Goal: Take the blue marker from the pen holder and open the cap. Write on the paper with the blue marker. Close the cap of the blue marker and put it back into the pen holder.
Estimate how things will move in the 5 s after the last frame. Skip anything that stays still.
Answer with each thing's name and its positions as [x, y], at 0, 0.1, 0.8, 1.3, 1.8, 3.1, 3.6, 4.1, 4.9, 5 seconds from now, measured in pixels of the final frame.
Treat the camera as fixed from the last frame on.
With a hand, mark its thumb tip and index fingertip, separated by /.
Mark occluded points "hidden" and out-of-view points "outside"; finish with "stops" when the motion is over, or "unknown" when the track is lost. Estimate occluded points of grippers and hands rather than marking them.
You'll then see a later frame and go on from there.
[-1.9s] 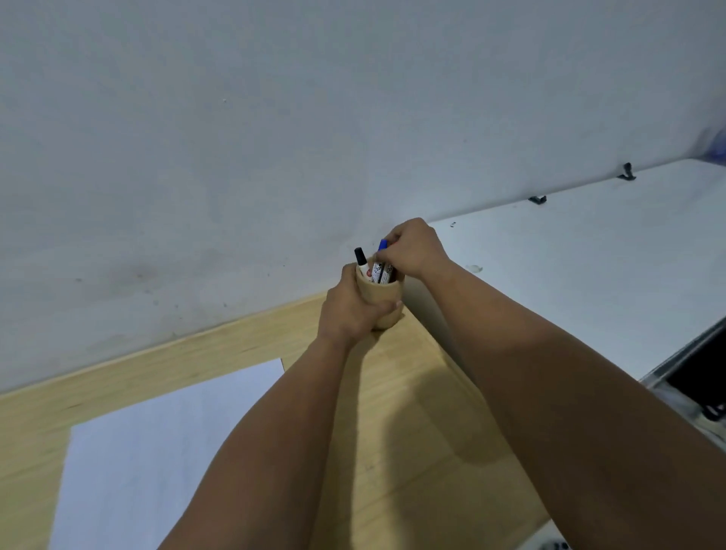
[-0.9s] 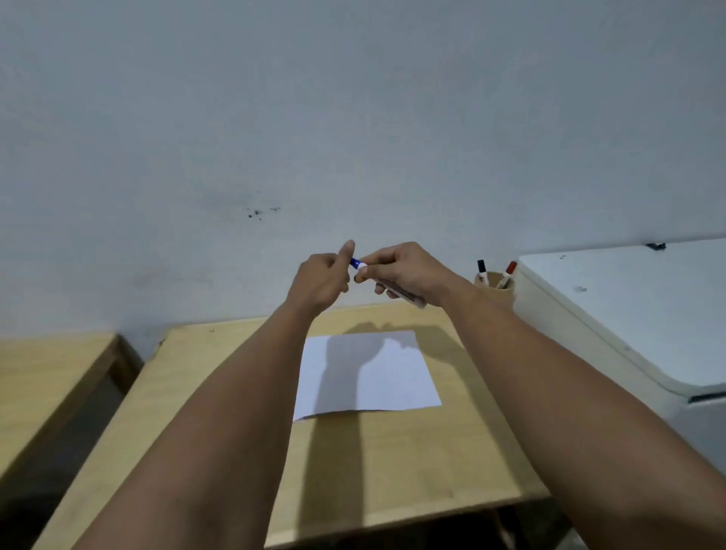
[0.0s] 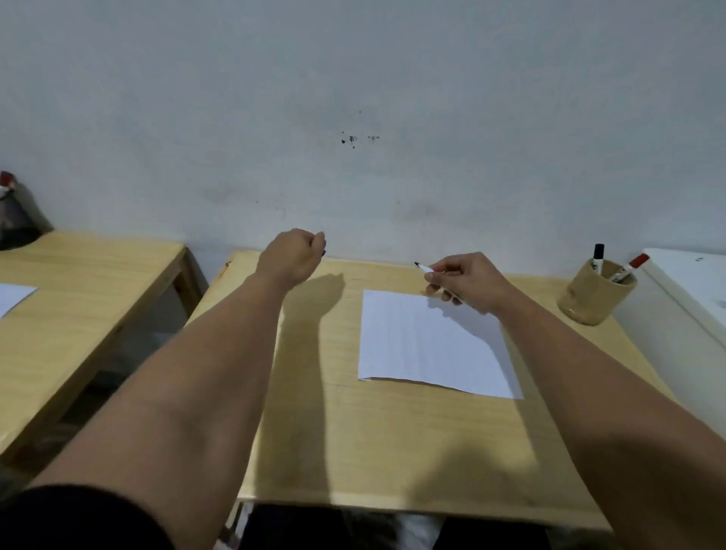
blue marker: [440, 281] [451, 284] [458, 239] [440, 272] [403, 274] [393, 289] [421, 257] [410, 266] [408, 262] [415, 261]
blue marker cap: [323, 252] [324, 256] [329, 281] [333, 297] [333, 297] [333, 297] [333, 297] [332, 295] [379, 246] [389, 246]
left hand: [316, 234]/[307, 262] [334, 260]/[322, 281] [350, 285]/[340, 280] [391, 361]/[379, 317] [380, 349]/[374, 313] [376, 356]/[348, 312] [377, 358]/[347, 313] [339, 295]/[333, 278] [373, 240]/[378, 243] [383, 240]/[388, 243]
right hand: [429, 277]/[429, 277] [432, 264]/[438, 259] [440, 257]/[435, 231] [424, 259]/[413, 266] [378, 263]/[377, 284] [371, 287]/[375, 302] [406, 234]/[397, 250] [421, 273]/[422, 270] [423, 278]/[420, 265] [428, 277]/[426, 264]

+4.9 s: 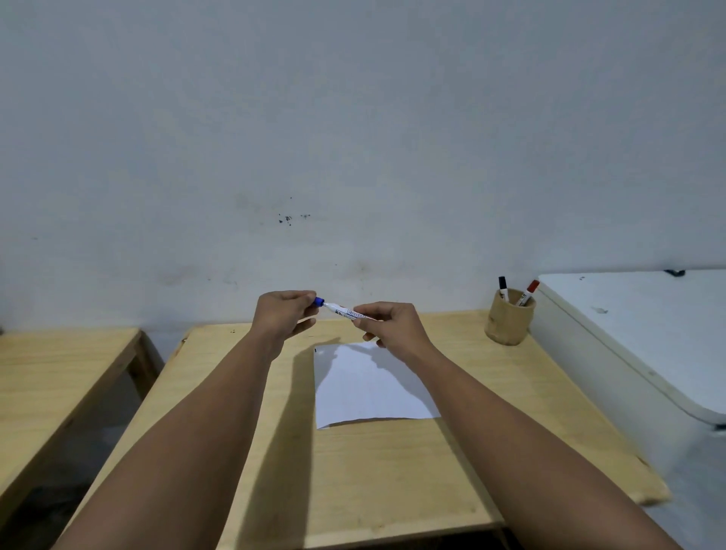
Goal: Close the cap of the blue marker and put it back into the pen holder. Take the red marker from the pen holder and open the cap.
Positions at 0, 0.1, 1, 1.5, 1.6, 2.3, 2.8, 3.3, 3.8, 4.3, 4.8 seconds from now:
blue marker: [345, 312] [350, 310] [515, 241] [512, 294] [504, 293] stops
blue marker cap: [319, 302] [326, 301] [515, 212] [514, 280] [503, 281] stops
red marker: [526, 295] [526, 295] [526, 295] [526, 295] [526, 295] [537, 289] [514, 262] [364, 310] [361, 310] [377, 313] [372, 308]
red marker cap: [532, 286] [532, 286] hidden hidden hidden [545, 279] [495, 227] [339, 293] [274, 323] [283, 339] [291, 354]
left hand: [312, 298]/[317, 300] [320, 296]/[325, 298] [477, 287]/[460, 264] [526, 323]/[503, 295] [528, 322]/[503, 296] [521, 323]/[495, 293] [465, 267]/[455, 261] [333, 269]/[332, 306] [273, 302]/[271, 326] [300, 348]/[284, 350] [325, 392]/[316, 379]
right hand: [358, 324]/[356, 313] [362, 322]/[359, 311] [514, 247]/[514, 241] [522, 283]/[520, 276] [529, 277]/[525, 273] [530, 290]/[533, 279] [499, 228]/[489, 227] [347, 300]/[351, 310] [358, 315]/[357, 314] [371, 300]/[363, 297] [359, 302]/[350, 308]

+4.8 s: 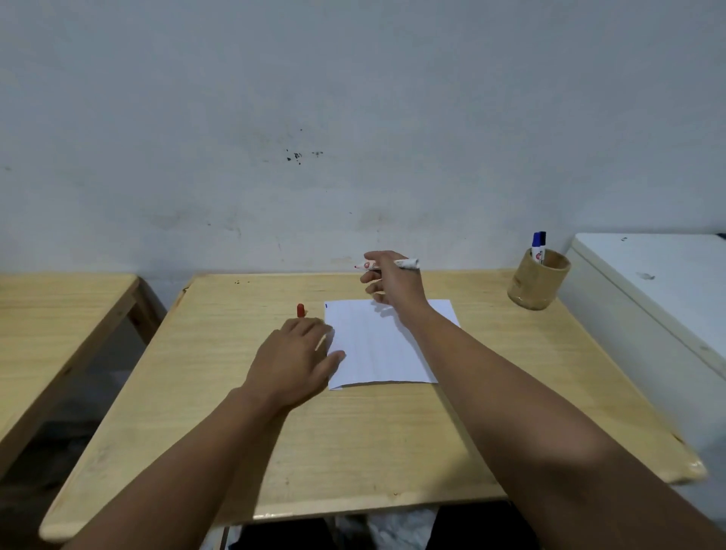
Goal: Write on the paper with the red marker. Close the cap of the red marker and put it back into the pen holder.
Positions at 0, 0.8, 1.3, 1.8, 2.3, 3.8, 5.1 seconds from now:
red marker: [391, 264] [358, 296] [354, 296] [362, 292] [392, 273] [378, 289] [577, 200]
red marker cap: [301, 310] [301, 310] [301, 310] [301, 310] [301, 310] [347, 269] [576, 170]
left hand: [338, 353]/[328, 338] [338, 361]/[311, 330] [337, 360]/[311, 327] [338, 361]/[312, 327] [327, 342]/[309, 324] [342, 260]/[347, 266] [513, 220]/[505, 200]
right hand: [376, 257]/[366, 263] [338, 294]/[345, 309] [334, 297]/[338, 309] [334, 285]/[343, 298] [384, 264]/[382, 268] [391, 295]/[387, 287] [563, 201]/[561, 208]

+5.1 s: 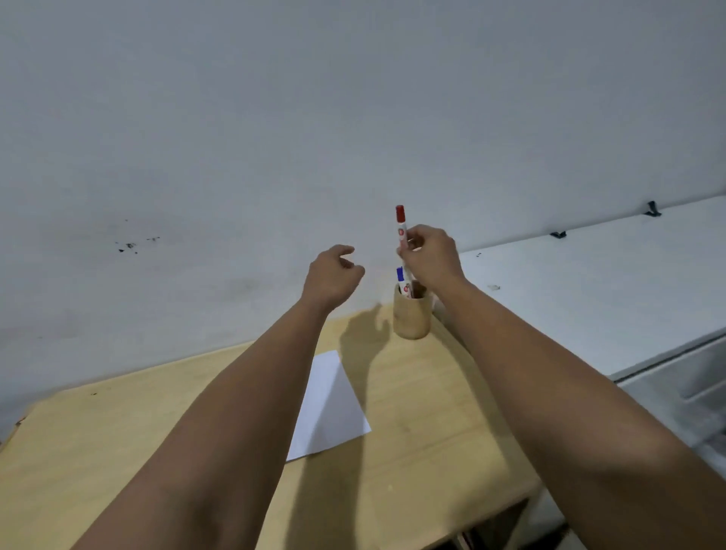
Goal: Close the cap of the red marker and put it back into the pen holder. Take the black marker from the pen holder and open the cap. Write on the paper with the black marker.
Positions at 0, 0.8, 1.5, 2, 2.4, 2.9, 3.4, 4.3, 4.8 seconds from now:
red marker: [403, 240] hidden hidden [410, 285] stops
red marker cap: [400, 213] hidden hidden [409, 272] stops
black marker: hidden [407, 284] [366, 263] [201, 367] [231, 359] [267, 319] [239, 348] [234, 374] [231, 375]
black marker cap: hidden [404, 273] [339, 238] [167, 357] [167, 381] [167, 404] [161, 410] stops
left hand: [358, 268]/[352, 249] [421, 319]/[399, 292] [320, 263]/[324, 280] [159, 331]/[171, 370] [113, 359]/[112, 389] [177, 400]/[154, 399] [214, 460]/[210, 422] [205, 464]/[182, 422] [205, 465]/[182, 424]
right hand: [400, 240]/[403, 246] [410, 285]/[410, 285] [351, 255]/[348, 252] [191, 366]/[185, 366] [230, 356]/[227, 350] [252, 336]/[247, 321] [218, 349]/[214, 359] [210, 381]/[218, 393] [210, 385]/[219, 395]

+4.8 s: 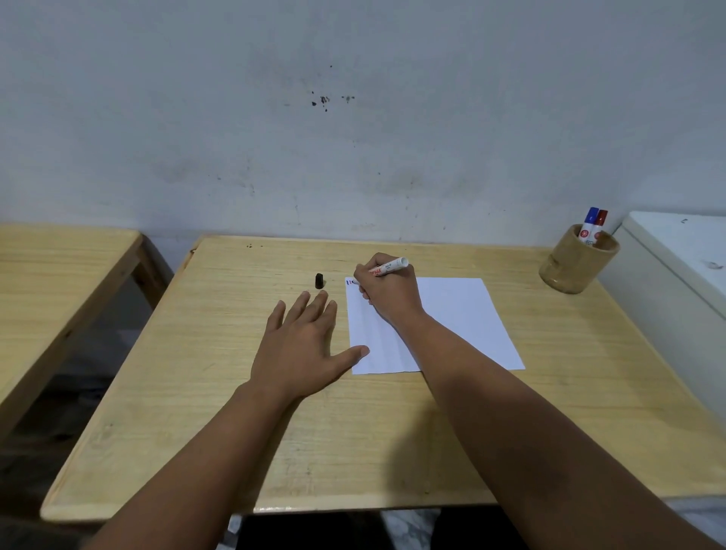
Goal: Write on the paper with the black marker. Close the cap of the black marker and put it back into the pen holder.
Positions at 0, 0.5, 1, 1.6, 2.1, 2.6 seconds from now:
black marker: [385, 269] [407, 238] [404, 253] [414, 254] [443, 251] [611, 190]
black marker cap: [320, 280] [320, 280] [320, 278] [369, 227] [412, 234] [624, 150]
left hand: [363, 344]/[333, 299] [365, 346]/[333, 303] [320, 278]/[316, 267] [359, 223]/[367, 221] [401, 228]/[408, 233] [552, 208]/[539, 192]
right hand: [360, 272]/[366, 284] [400, 212]/[382, 232] [414, 262]/[417, 255] [421, 269]/[420, 253] [448, 268]/[448, 257] [601, 206]/[607, 193]

